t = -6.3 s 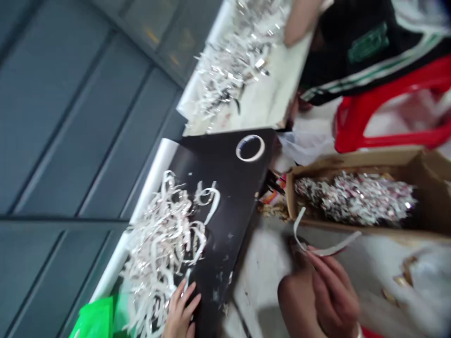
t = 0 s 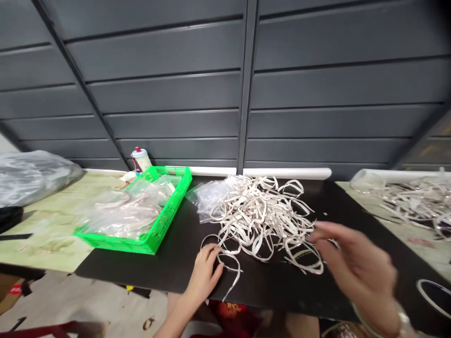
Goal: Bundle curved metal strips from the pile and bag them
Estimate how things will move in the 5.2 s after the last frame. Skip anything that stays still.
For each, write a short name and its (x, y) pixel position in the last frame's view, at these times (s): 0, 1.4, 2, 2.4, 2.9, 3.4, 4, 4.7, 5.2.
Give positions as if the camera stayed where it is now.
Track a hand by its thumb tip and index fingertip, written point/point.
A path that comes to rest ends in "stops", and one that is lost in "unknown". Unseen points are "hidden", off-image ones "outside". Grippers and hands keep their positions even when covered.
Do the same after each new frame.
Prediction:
bundle of curved metal strips: (236, 267) (236, 267) (236, 267) (234, 268) (221, 294) (202, 264) (197, 256) (223, 247) (213, 244)
curved metal strip: hidden hidden hidden hidden hidden hidden (228, 246) (241, 243) (251, 241)
left hand: (219, 264)/(222, 251) (227, 264)/(227, 252) (220, 259)/(224, 258) (214, 257)/(220, 255) (222, 288)/(234, 285) (199, 259)/(201, 266) (199, 249)/(199, 249) (229, 259)/(231, 249) (215, 254)/(214, 244)

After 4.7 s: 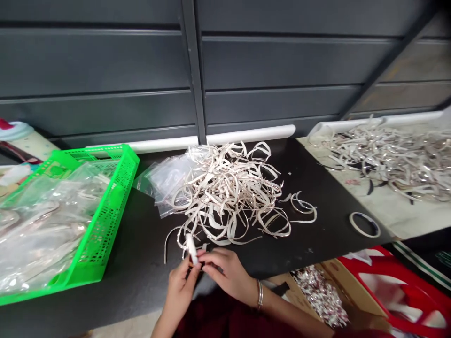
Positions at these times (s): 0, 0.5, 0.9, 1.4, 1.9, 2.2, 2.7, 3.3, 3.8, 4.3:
bundle of curved metal strips: (192, 250) (178, 246) (180, 249) (179, 254) (180, 254) (181, 257) (183, 256) (183, 254) (186, 255) (189, 244)
curved metal strip: (214, 232) (224, 227) (214, 238) stops
curved metal strip: hidden hidden hidden hidden hidden hidden hidden (223, 193) (207, 219) (199, 243)
left hand: (200, 265)/(201, 252) (181, 264)/(179, 249) (184, 263)/(183, 248) (179, 267)/(180, 252) (178, 269)/(180, 253) (179, 270)/(182, 254) (180, 270)/(183, 254) (182, 269)/(184, 255) (184, 265)/(189, 252) (183, 251)/(193, 247)
right hand: (206, 264)/(200, 264) (224, 228)/(222, 227) (242, 202)/(242, 196) (224, 204)/(222, 202) (218, 216)/(213, 207) (200, 206)/(193, 204) (208, 186)/(201, 188) (223, 198)/(216, 193) (214, 224)/(214, 233) (214, 254)/(209, 258)

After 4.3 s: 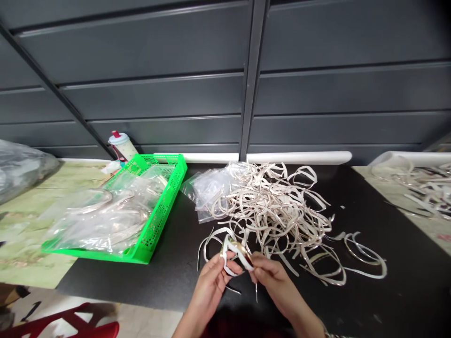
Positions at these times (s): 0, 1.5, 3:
bundle of curved metal strips: (225, 253) (208, 263) (217, 264)
left hand: (224, 257)/(232, 256) (204, 267)/(212, 273) (213, 265)/(223, 272)
right hand: (257, 270)/(249, 272) (228, 211)/(228, 218) (228, 205)/(224, 200)

